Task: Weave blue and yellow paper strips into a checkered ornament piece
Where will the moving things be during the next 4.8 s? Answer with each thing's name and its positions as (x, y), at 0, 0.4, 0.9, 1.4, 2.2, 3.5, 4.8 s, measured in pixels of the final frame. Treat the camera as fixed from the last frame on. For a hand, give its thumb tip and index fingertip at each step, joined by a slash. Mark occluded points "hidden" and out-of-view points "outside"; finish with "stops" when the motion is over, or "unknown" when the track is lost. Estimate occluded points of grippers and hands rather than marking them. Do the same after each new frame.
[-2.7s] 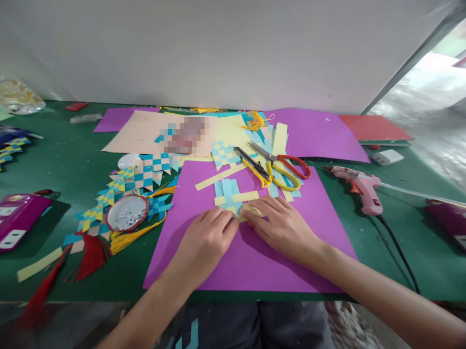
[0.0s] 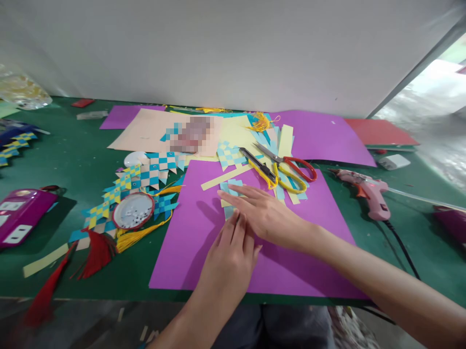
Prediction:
right hand: (245, 212)/(222, 198) (243, 217)/(221, 202) (254, 209)/(230, 196) (257, 197)/(253, 198) (253, 191)/(251, 195) (256, 193)/(252, 199) (257, 216)/(248, 206)

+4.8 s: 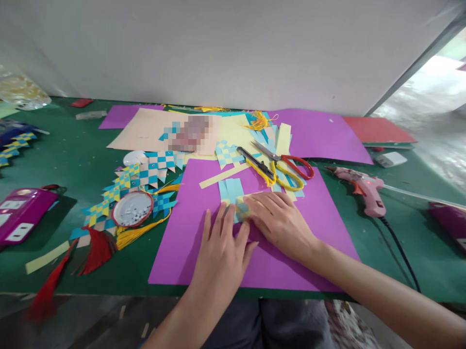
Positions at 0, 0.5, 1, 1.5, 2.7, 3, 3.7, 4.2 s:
left hand: (251, 240)/(247, 222) (251, 240)/(248, 221) (250, 240)/(247, 219) (226, 222)/(234, 215) (227, 221)/(226, 206) (225, 219)/(227, 209) (226, 222)/(228, 211) (225, 217)/(228, 213)
right hand: (254, 214)/(245, 203) (255, 214)/(248, 208) (254, 214)/(247, 208) (253, 214)/(247, 205) (231, 203)/(220, 196) (232, 201)/(222, 197) (233, 200)/(221, 192) (242, 221)/(236, 209)

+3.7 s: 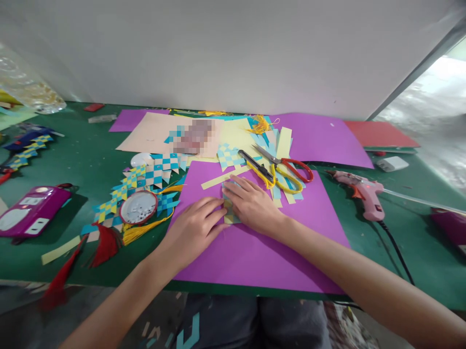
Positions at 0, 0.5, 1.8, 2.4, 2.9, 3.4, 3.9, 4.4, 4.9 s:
blue and yellow woven paper piece: (231, 208) (233, 199) (241, 215) stops
left hand: (226, 222)/(228, 211) (224, 217)/(228, 213) (240, 217)/(245, 206) (223, 216)/(235, 201) (223, 213)/(235, 205) (235, 216)/(239, 197) (235, 216)/(237, 199) (236, 219)/(241, 204) (228, 208)/(237, 198)
right hand: (233, 201)/(221, 193) (240, 222)/(236, 209) (260, 226)/(253, 218) (262, 221)/(254, 213) (253, 211)/(248, 206) (251, 210)/(247, 197) (245, 216)/(242, 200) (248, 215)/(241, 204) (250, 205)/(246, 207)

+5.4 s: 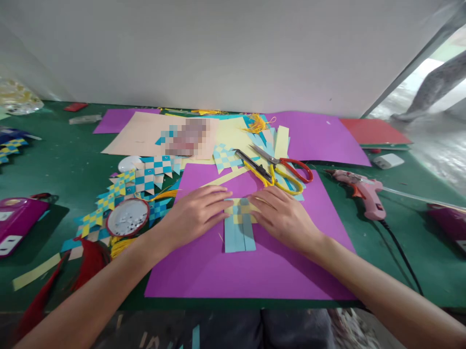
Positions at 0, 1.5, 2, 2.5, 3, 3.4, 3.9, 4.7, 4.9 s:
left hand: (229, 214)/(237, 204) (173, 130)/(180, 121) (188, 126)/(194, 114) (224, 196)/(230, 196) (237, 214)/(247, 207) (241, 224)/(254, 216) (238, 220)/(252, 210) (234, 219)/(231, 215) (238, 225)/(237, 209)
right hand: (255, 210)/(249, 204) (265, 213)/(256, 210) (268, 211)/(258, 209) (265, 210)/(254, 205) (261, 225)/(256, 221) (261, 224)/(262, 228) (264, 222)/(261, 223) (260, 222)/(252, 217) (254, 222)/(246, 213)

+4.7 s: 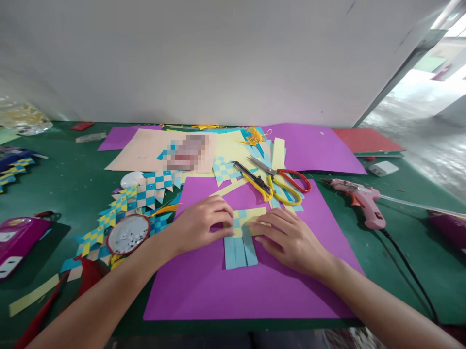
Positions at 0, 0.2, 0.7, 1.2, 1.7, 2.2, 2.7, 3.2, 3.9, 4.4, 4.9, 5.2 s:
left hand: (235, 233)/(232, 229) (238, 240)/(238, 222) (239, 234)/(237, 227) (236, 236)/(237, 229) (237, 237)/(238, 228) (237, 236)/(244, 225) (238, 234)/(247, 227) (242, 233)/(245, 227) (224, 233)/(226, 231) (209, 273)/(214, 267) (224, 244)/(233, 223) (227, 251)/(231, 231)
right hand: (260, 236)/(253, 230) (254, 235)/(247, 227) (250, 232)/(247, 230) (262, 233)/(255, 228) (263, 231)/(253, 223) (263, 230)/(253, 225) (261, 233)/(254, 231) (268, 230)/(258, 225) (256, 225)/(252, 221) (245, 255)/(234, 245) stops

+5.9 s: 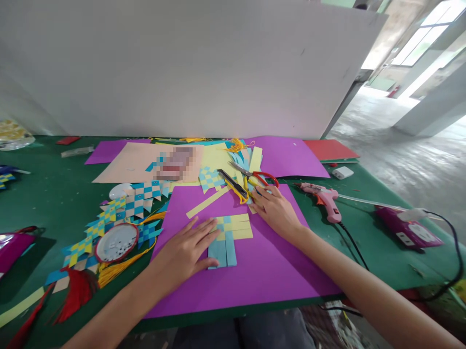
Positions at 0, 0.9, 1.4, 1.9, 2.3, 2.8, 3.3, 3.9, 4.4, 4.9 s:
blue and yellow woven paper piece: (225, 238) (248, 242) stops
left hand: (217, 260)/(222, 231) (245, 248)/(244, 237) (235, 243)/(242, 230) (235, 242)/(243, 232) (240, 244)/(244, 232) (237, 234)/(245, 231) (238, 233)/(245, 231) (252, 246)/(247, 226) (250, 240)/(249, 226) (247, 238)/(250, 237)
right hand: (252, 203)/(248, 198) (264, 230)/(257, 221) (259, 241)/(252, 232) (259, 240)/(250, 233) (260, 240)/(250, 234) (258, 237)/(252, 232) (258, 238)/(252, 232) (256, 242)/(251, 231) (258, 239)/(252, 232) (259, 238)/(252, 231)

